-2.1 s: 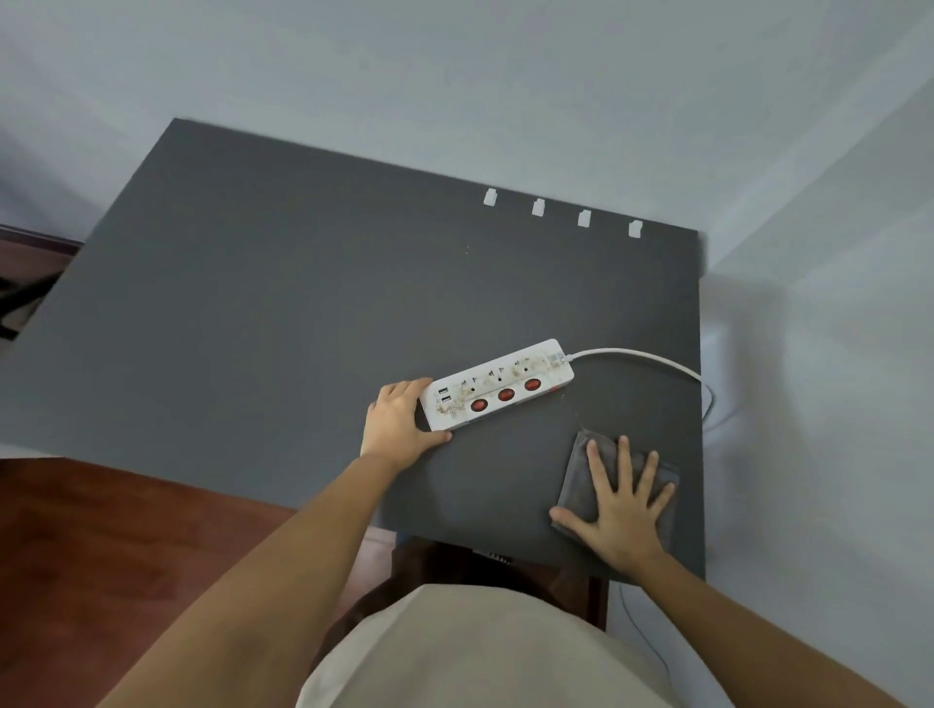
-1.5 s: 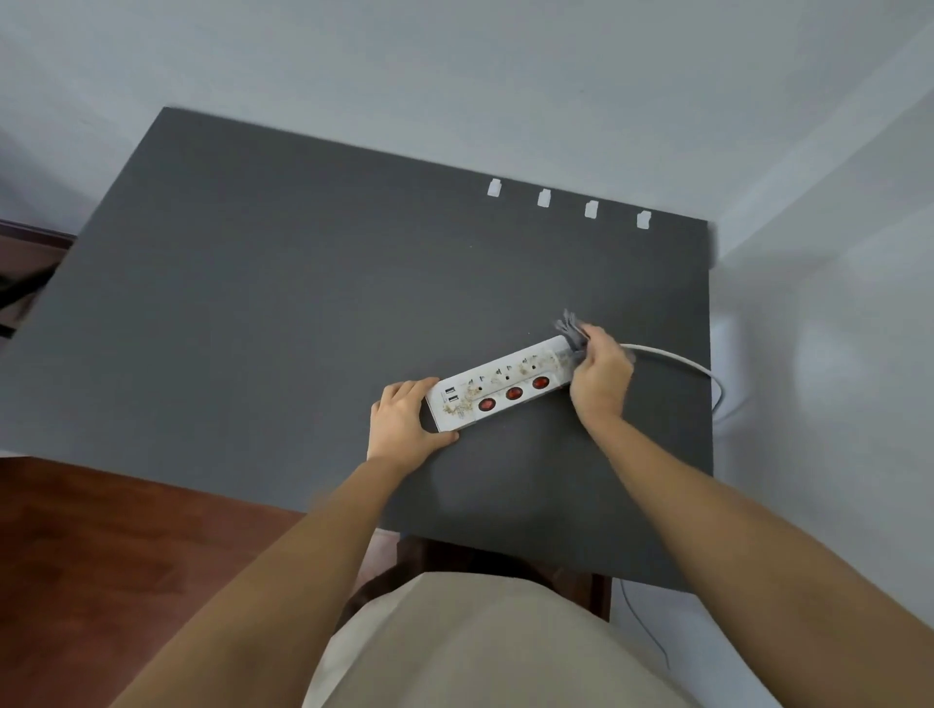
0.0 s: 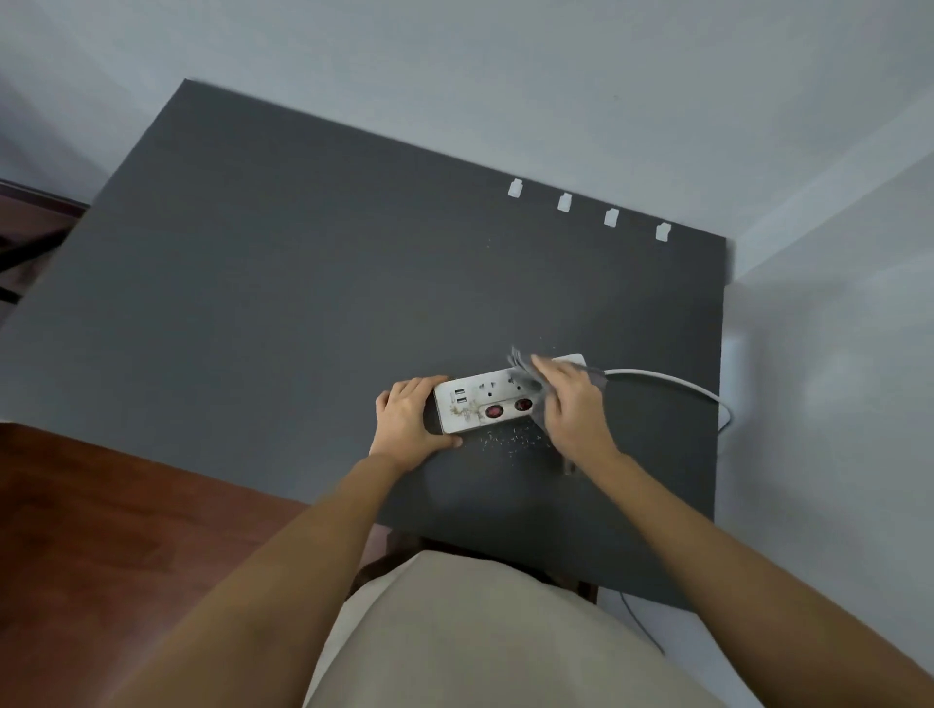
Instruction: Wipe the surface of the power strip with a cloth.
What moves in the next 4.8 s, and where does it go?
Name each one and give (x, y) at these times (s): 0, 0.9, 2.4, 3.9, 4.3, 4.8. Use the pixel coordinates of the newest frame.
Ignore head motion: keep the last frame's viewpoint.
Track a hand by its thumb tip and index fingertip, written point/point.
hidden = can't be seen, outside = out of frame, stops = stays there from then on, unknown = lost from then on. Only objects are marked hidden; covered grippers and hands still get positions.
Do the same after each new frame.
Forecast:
white power strip with red switches: (505, 394) (517, 384) (500, 395) (524, 395) stops
gray cloth: (537, 382) (520, 422) (574, 387) (577, 405) (561, 396) (544, 433)
left hand: (462, 440)/(446, 382) (459, 437)/(447, 384) (473, 418)/(471, 390) (479, 443)/(468, 386) (479, 443)/(470, 386) (475, 436)/(468, 380)
right hand: (558, 393)/(539, 360) (499, 466)/(467, 430) (566, 428)/(541, 376) (566, 401)/(538, 396) (560, 395)/(552, 399) (548, 434)/(539, 427)

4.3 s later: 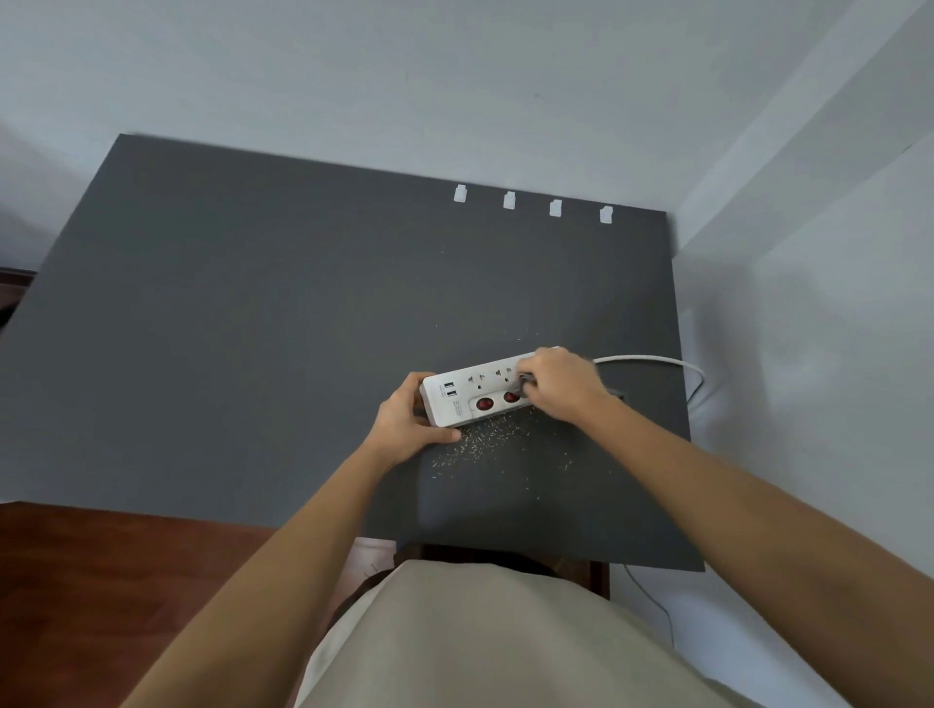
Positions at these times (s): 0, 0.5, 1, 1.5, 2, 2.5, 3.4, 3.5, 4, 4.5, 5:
white power strip with red switches: (495, 387) (496, 385) (496, 385) (504, 392) (501, 386) (503, 386) (505, 382) (504, 380) (507, 380) (503, 377) (514, 379)
gray cloth: (528, 382) (517, 420) (539, 390) (629, 394) (631, 394) (581, 397) (635, 377) (635, 373) (579, 408) (606, 440) (594, 422)
left hand: (457, 440)/(441, 387) (453, 435)/(438, 382) (455, 439)/(441, 387) (464, 444)/(449, 389) (459, 438)/(444, 384) (460, 438)/(445, 384) (463, 435)/(448, 382) (463, 433)/(448, 379) (465, 433)/(450, 379) (465, 429)/(446, 378) (475, 431)/(458, 380)
right hand: (528, 382)/(521, 387) (521, 420)/(513, 415) (540, 402)/(529, 392) (547, 384)/(544, 387) (520, 399)/(526, 387) (538, 382)/(553, 377) (549, 382)/(539, 383) (559, 382)/(541, 377) (565, 390)/(571, 382) (580, 406)/(575, 397) (562, 375)/(567, 378)

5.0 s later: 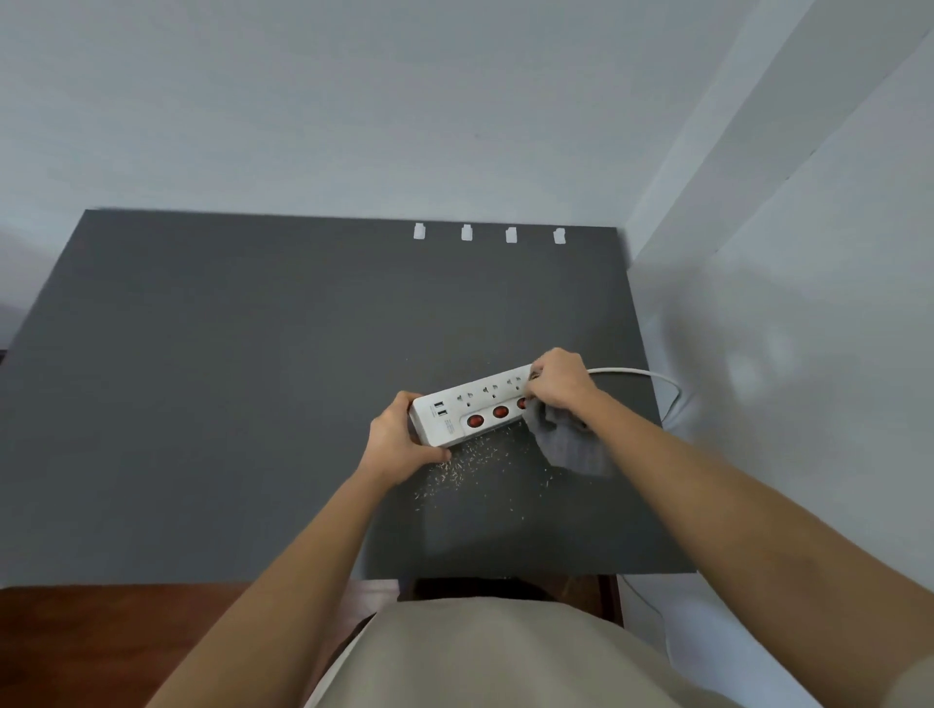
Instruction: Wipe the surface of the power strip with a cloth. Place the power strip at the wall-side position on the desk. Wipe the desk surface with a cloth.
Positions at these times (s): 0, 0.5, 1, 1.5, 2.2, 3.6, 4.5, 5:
white power strip with red switches: (485, 403) (486, 404) (485, 398) (478, 377) (469, 329) (423, 249) stops
gray cloth: (566, 436) (591, 408) (514, 368) (566, 330) (635, 357) (623, 216) (562, 351) (481, 364)
white power strip cable: (633, 371) (633, 371) (633, 371) (633, 371) (605, 340) (571, 268) stops
left hand: (450, 459)/(429, 411) (453, 459)/(429, 411) (467, 443)/(445, 401) (437, 393)/(431, 387) (403, 339)/(401, 312) (361, 275)/(335, 244) (328, 357)/(316, 339) (286, 374)/(288, 357)
right hand: (531, 394)/(535, 396) (564, 365)/(572, 363) (498, 380)/(488, 364) (528, 348)/(517, 336) (610, 293)/(608, 340) (635, 192)/(645, 200) (542, 341)/(557, 314) (485, 362)/(479, 332)

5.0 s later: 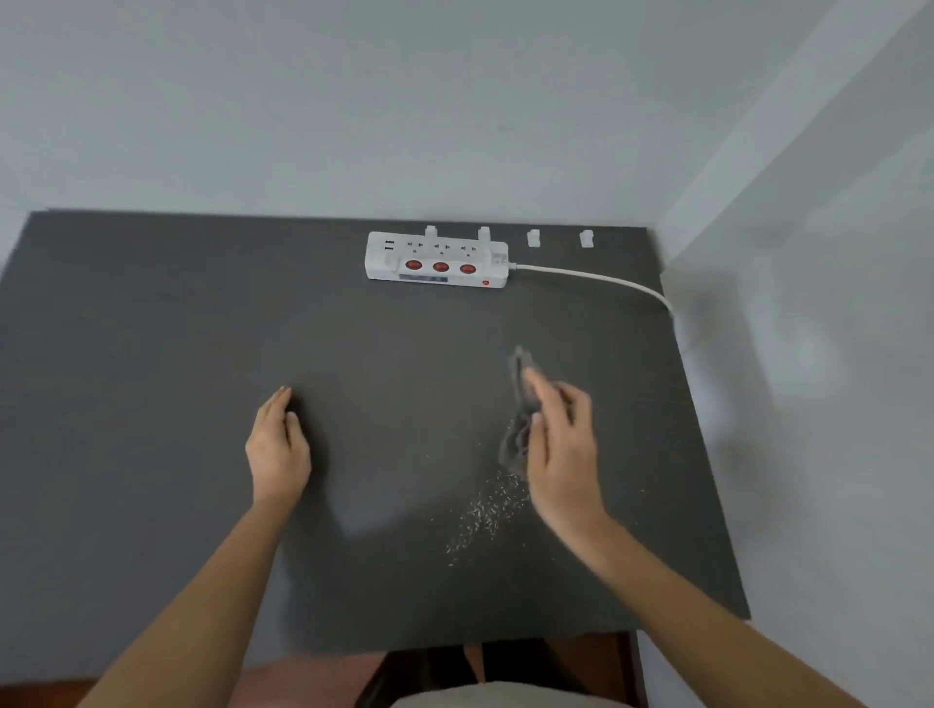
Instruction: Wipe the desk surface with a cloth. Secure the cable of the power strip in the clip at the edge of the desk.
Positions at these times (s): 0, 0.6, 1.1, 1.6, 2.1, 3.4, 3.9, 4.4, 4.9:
gray cloth: (524, 416) (446, 437) (740, 475) (427, 552) (683, 524) hidden hidden hidden hidden
white power strip cable: (601, 277) (601, 277) (601, 277) (601, 277) (601, 277) (534, 272) (523, 246) (508, 241) (482, 247)
left hand: (286, 416)/(287, 394) (296, 432)/(289, 411) (305, 435)/(293, 412) (308, 437)/(290, 413) (324, 433)/(290, 414) (462, 265)/(457, 274) (401, 236)/(396, 238) (405, 232)/(396, 236) (463, 241)/(457, 244)
right hand: (529, 413)/(521, 378) (420, 435)/(424, 391) (742, 482)/(764, 463) (383, 575)/(410, 506) (659, 520)/(696, 493) (560, 273)/(560, 278) (428, 227)/(432, 234) (425, 228)/(435, 237) (477, 233)/(481, 243)

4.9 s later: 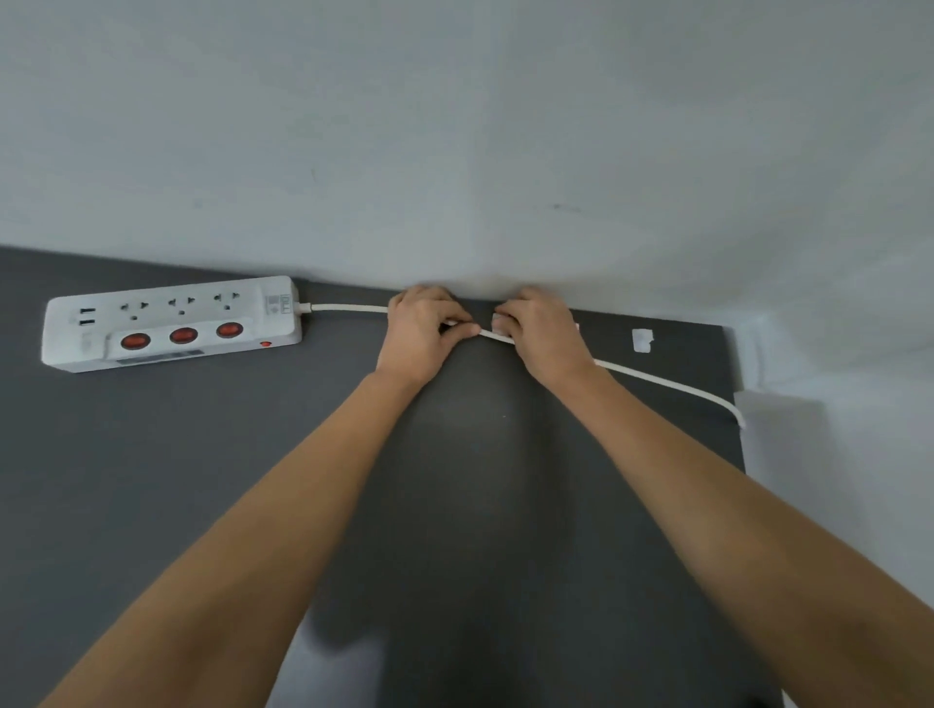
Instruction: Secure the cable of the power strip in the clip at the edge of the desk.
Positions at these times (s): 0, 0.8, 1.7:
white power strip cable: (504, 337) (553, 334) (535, 327)
left hand: (477, 330)/(469, 331) (545, 332)/(541, 327) (637, 340)/(624, 339)
right hand: (498, 319)/(502, 330) (573, 328)/(572, 331) (647, 333)/(645, 336)

